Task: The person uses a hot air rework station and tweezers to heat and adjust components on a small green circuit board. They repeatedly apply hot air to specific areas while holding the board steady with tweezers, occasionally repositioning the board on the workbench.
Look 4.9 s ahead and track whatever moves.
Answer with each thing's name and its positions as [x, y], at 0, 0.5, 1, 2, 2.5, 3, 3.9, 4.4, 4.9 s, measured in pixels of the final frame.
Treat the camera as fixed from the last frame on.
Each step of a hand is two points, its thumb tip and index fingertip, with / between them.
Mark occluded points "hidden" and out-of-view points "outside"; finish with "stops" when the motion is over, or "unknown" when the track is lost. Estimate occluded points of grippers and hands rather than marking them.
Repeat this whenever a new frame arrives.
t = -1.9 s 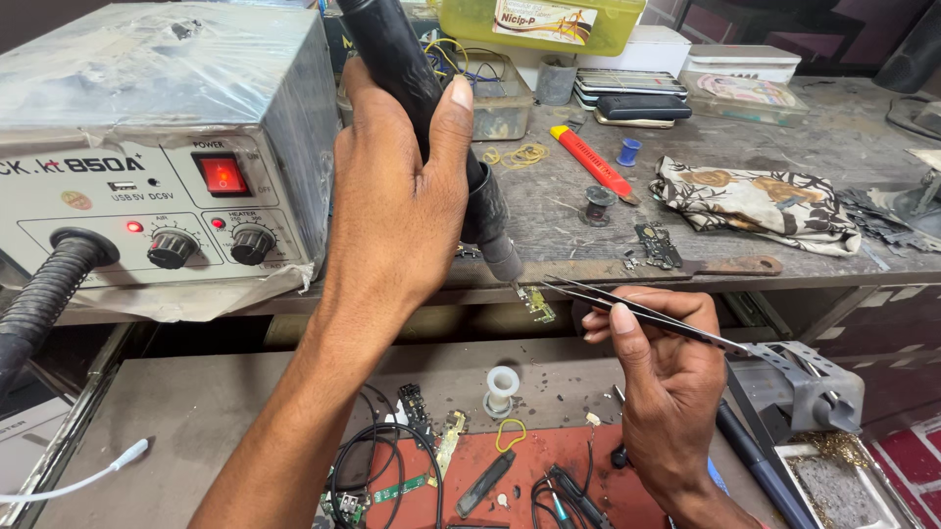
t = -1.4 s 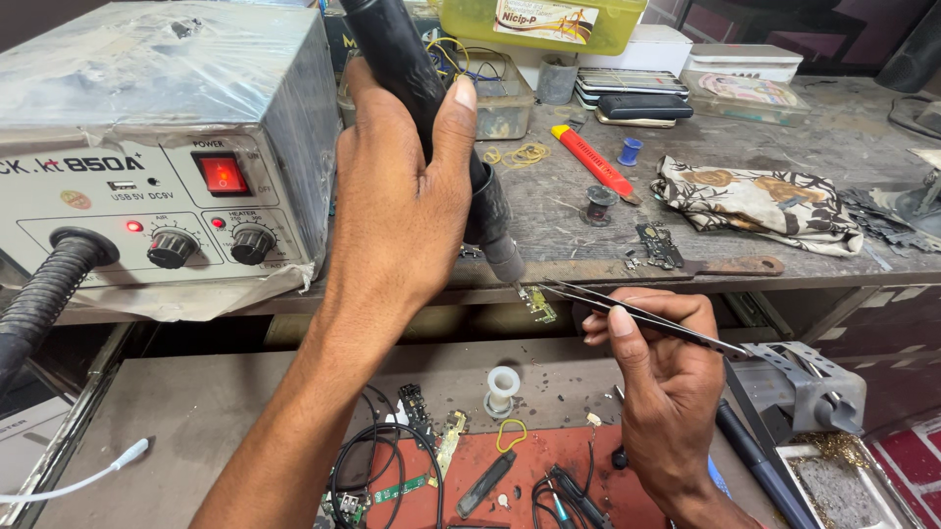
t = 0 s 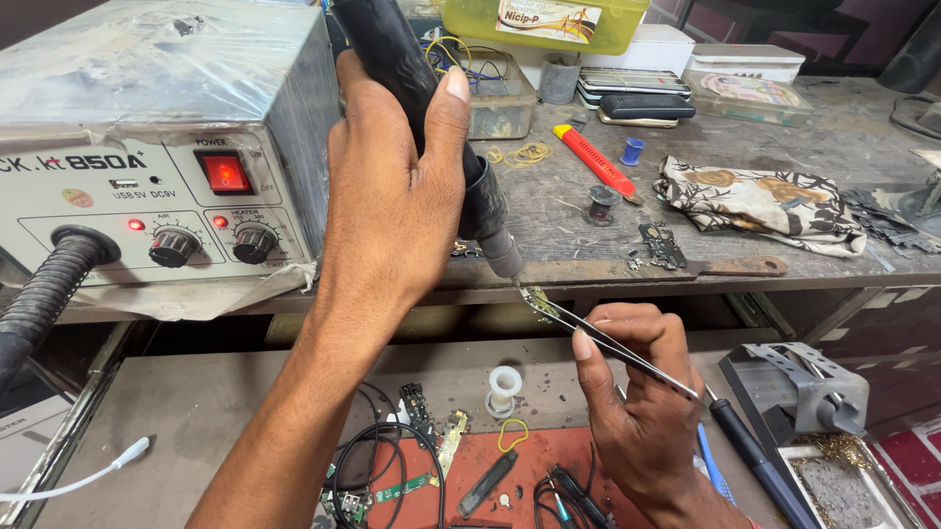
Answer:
metal tweezers: [617, 348] [616, 348] [617, 346] [616, 348] [604, 361] [603, 361] [625, 348] [658, 340] [790, 285]
right hand: [582, 341]/[603, 331] [580, 340]/[603, 332] [579, 339]/[601, 331] [582, 338]/[603, 329] [570, 343]/[595, 343] [571, 340]/[596, 343] [592, 333]/[619, 330] [621, 322]/[651, 321] [747, 262]/[780, 269]

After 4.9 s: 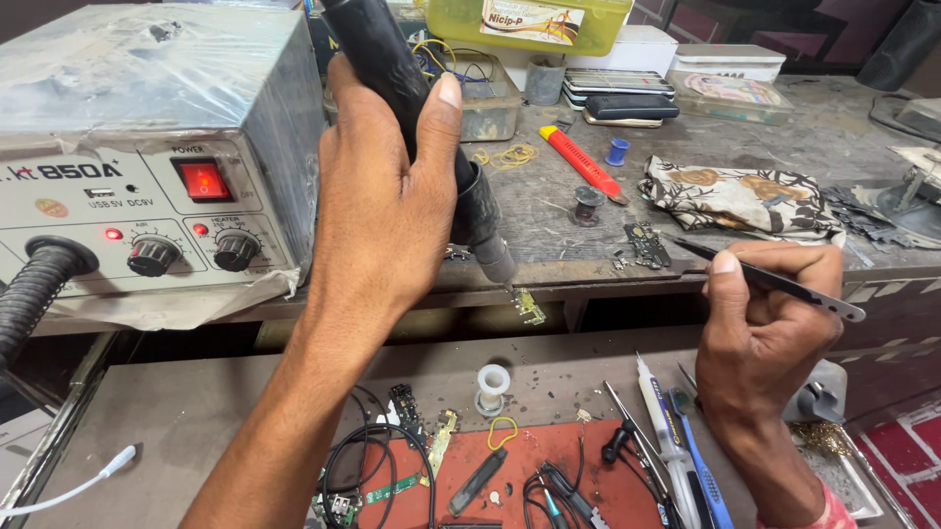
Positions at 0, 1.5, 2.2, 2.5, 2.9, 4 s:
black hot air gun: [413, 113] [388, 101] [360, 94] [356, 94] [368, 97] [407, 121]
metal tweezers: [767, 279] [709, 300] [654, 300] [635, 302] [629, 299] [639, 304]
left hand: [447, 84]/[397, 57] [422, 75]/[376, 61] [392, 45]/[352, 53] [387, 44]/[348, 52] [401, 55]/[358, 59] [436, 99]/[381, 68]
right hand: [726, 257]/[758, 263] [671, 283]/[697, 287] [635, 295]/[638, 307] [616, 294]/[616, 305] [617, 294]/[614, 300] [629, 297]/[626, 308]

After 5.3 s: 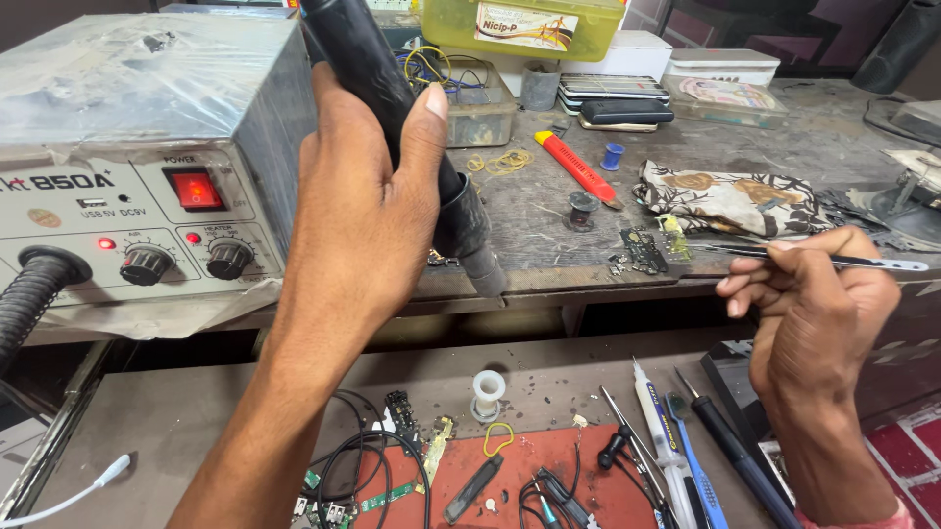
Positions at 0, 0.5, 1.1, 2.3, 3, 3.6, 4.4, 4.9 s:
black hot air gun: [401, 123] [397, 118] [400, 118] [397, 111] [387, 108] [395, 148] [359, 170] [338, 159]
metal tweezers: [816, 257] [780, 256] [798, 259] [735, 259] [753, 266] [728, 267] [695, 284] [701, 342]
small yellow-green circuit board: [675, 235] [653, 239] [635, 244] stops
left hand: [434, 93]/[389, 81] [436, 91]/[389, 70] [438, 90]/[395, 69] [441, 77]/[391, 50] [434, 69]/[383, 66] [406, 108]/[364, 136] [367, 117]/[355, 146] [332, 94]/[325, 131]
right hand: [787, 243]/[783, 265] [752, 243]/[757, 248] [769, 242]/[767, 265] [701, 246]/[709, 258] [717, 250]/[721, 263] [694, 254]/[710, 261] [669, 270]/[680, 273] [656, 318]/[681, 316]

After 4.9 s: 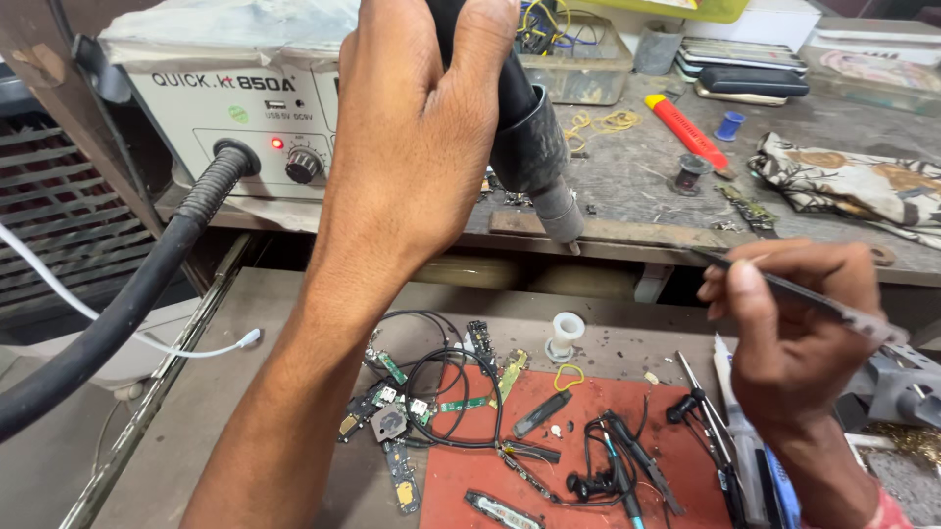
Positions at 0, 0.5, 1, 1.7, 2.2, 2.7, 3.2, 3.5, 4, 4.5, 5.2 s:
black hot air gun: [485, 51] [466, 58] [459, 55] [456, 50] [459, 48] [448, 44] [440, 38] [453, 26] [511, 31] [503, 16] [504, 13]
metal tweezers: [794, 292] [561, 396] [473, 421] [466, 421] [470, 415] [512, 450] [687, 349] [775, 302] [776, 287] [768, 299] [753, 288]
green circuit board with USB ports: [403, 401] [403, 401] [403, 401] [403, 401] [396, 413] [434, 418] [547, 310] [615, 267] [620, 257] [623, 263] [613, 263]
left hand: outside/[474, 28] outside/[451, 28] outside/[449, 1] outside [481, 1]/[445, 8] outside outside outside outside outside outside
right hand: [748, 265]/[775, 265] [525, 410]/[521, 385] [445, 434]/[458, 416] [432, 440]/[449, 418] [447, 430]/[452, 412] [488, 469]/[471, 418] [641, 357]/[651, 332] [728, 310]/[736, 288] [745, 285]/[744, 276] [742, 297]/[742, 291] [745, 286]/[736, 286]

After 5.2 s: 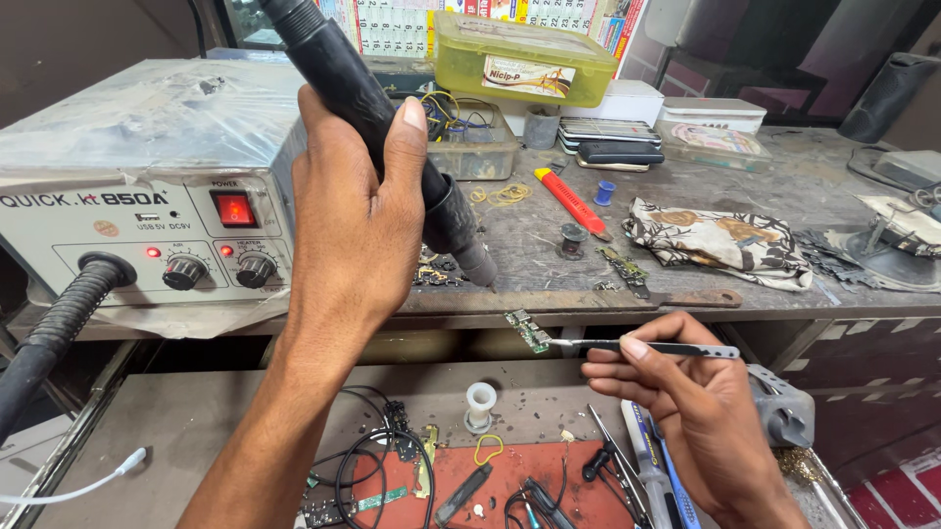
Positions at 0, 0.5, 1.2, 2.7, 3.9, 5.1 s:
black hot air gun: [385, 135] [380, 130] [384, 131] [351, 121] [337, 118] [341, 126]
metal tweezers: [647, 347] [630, 349] [607, 351] [548, 335] [569, 331] [623, 300]
green circuit board with USB ports: [528, 331] [524, 333] [520, 331] [485, 309] stops
left hand: [412, 107]/[377, 114] [410, 101]/[373, 114] [409, 103]/[376, 116] [376, 93]/[345, 97] [364, 79]/[325, 83] [375, 102]/[336, 91]
right hand: [639, 345]/[633, 345] [630, 344]/[619, 348] [620, 343]/[579, 343] [554, 332]/[515, 323] [578, 325]/[548, 332] [608, 300]/[577, 297]

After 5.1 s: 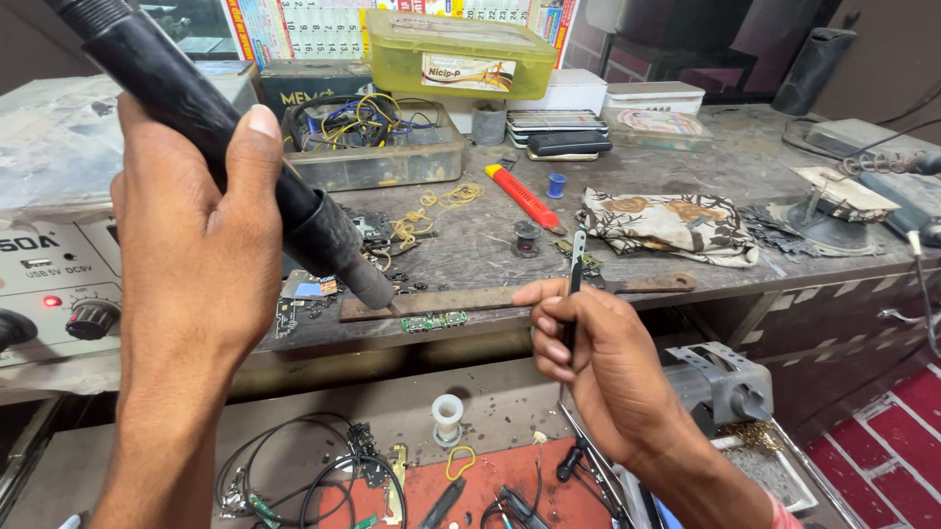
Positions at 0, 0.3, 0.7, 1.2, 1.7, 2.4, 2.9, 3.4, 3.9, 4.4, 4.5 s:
black hot air gun: [223, 147] [228, 149] [228, 150] [234, 153] [242, 158] [237, 161] [238, 163] [232, 165] [134, 156] [102, 154] [104, 156]
metal tweezers: [572, 301] [565, 297] [515, 309] [491, 296] [490, 295] [494, 297] [501, 311] [488, 324] [488, 328] [478, 340] [476, 341]
green circuit board with USB ports: [434, 320] [434, 320] [434, 320] [432, 321] [433, 322] [449, 323] [465, 328] [453, 321] [451, 320] stops
left hand: [257, 118]/[215, 108] [256, 122]/[220, 112] [255, 118]/[217, 102] [259, 117]/[225, 112] [265, 124]/[231, 124] [258, 125]/[225, 123] [256, 122]/[227, 126] [246, 126]/[218, 129] [131, 94]/[124, 134] [92, 102]/[93, 123] [102, 96]/[101, 128]
right hand: [556, 303]/[525, 302] [500, 321]/[484, 309] [462, 350]/[462, 302] [450, 340]/[461, 305] [448, 338]/[457, 307] [470, 343]/[476, 316] [478, 345]/[481, 297] [475, 340]/[476, 313] [478, 342]/[475, 318] [477, 349]/[465, 320] [476, 351]/[458, 314]

